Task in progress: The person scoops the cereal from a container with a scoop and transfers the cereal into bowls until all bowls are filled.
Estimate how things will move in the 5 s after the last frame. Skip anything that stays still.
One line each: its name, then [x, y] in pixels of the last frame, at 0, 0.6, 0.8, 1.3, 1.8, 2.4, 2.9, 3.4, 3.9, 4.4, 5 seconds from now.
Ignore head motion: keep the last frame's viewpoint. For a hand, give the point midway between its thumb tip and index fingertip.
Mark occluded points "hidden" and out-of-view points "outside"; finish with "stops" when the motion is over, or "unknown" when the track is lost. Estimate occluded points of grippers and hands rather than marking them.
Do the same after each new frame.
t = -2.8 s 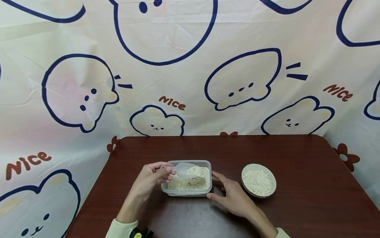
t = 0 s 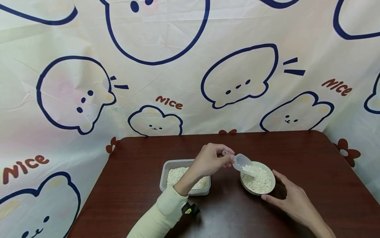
translucent plastic scoop: [240, 163] [239, 161] [235, 160] [197, 157] [175, 160] [164, 163] [163, 165] [168, 168] [183, 168] [190, 169] [188, 167]
left hand: [230, 158] [228, 157] [222, 155] [183, 153] [160, 157] [150, 160] [152, 162] [158, 166] [172, 167] [181, 169] [177, 166]
right hand: [263, 182] [264, 182] [265, 180] [256, 173] [230, 172] [212, 180] [207, 181] [205, 181] stops

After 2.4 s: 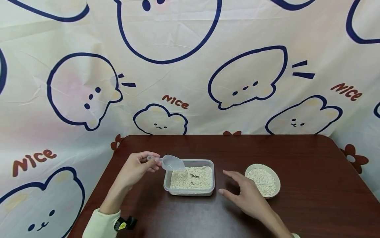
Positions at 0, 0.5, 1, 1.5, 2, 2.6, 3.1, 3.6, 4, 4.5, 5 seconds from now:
translucent plastic scoop: [169, 162] [168, 164] [173, 167] [187, 168] [195, 169] [193, 167] [182, 166] [177, 164] [187, 162] [215, 163] [238, 163]
left hand: [155, 158] [157, 161] [163, 165] [176, 167] [185, 168] [182, 166] [169, 164] [164, 162] [173, 160] [201, 159] [225, 158]
right hand: [217, 181] [211, 181] [209, 182] [207, 182] [206, 181] [207, 181] [208, 181] [214, 181] [225, 178] [253, 175] [270, 181]

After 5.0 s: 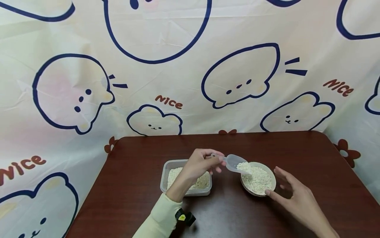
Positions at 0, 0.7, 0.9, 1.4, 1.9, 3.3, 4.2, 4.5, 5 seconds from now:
translucent plastic scoop: [233, 163] [247, 164] [249, 166] [239, 163] [227, 158] [165, 165] [167, 171] [175, 175] [187, 174]
left hand: [220, 158] [237, 160] [239, 162] [230, 158] [212, 152] [152, 161] [157, 169] [164, 172] [178, 172]
right hand: [266, 179] [265, 183] [265, 183] [266, 182] [266, 178] [210, 181] [203, 181] stops

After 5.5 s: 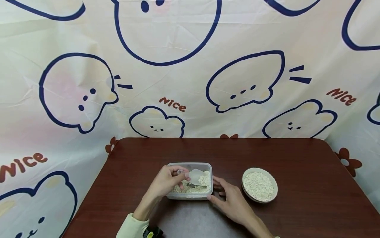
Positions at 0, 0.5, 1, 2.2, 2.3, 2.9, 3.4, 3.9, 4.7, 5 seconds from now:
translucent plastic scoop: [194, 177] [195, 175] [193, 174] [191, 169] [197, 169] [231, 168] [245, 168] [250, 171] [246, 168] [232, 166]
left hand: [185, 175] [185, 174] [183, 173] [177, 167] [183, 167] [217, 164] [234, 163] [241, 167] [235, 165] [219, 162]
right hand: [204, 185] [205, 186] [205, 185] [233, 183] [239, 182] [268, 185] [267, 188] stops

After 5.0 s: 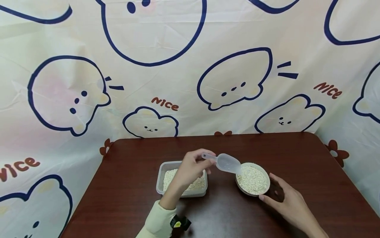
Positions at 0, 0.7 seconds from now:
translucent plastic scoop: [224, 162] [186, 162]
left hand: [211, 159] [172, 161]

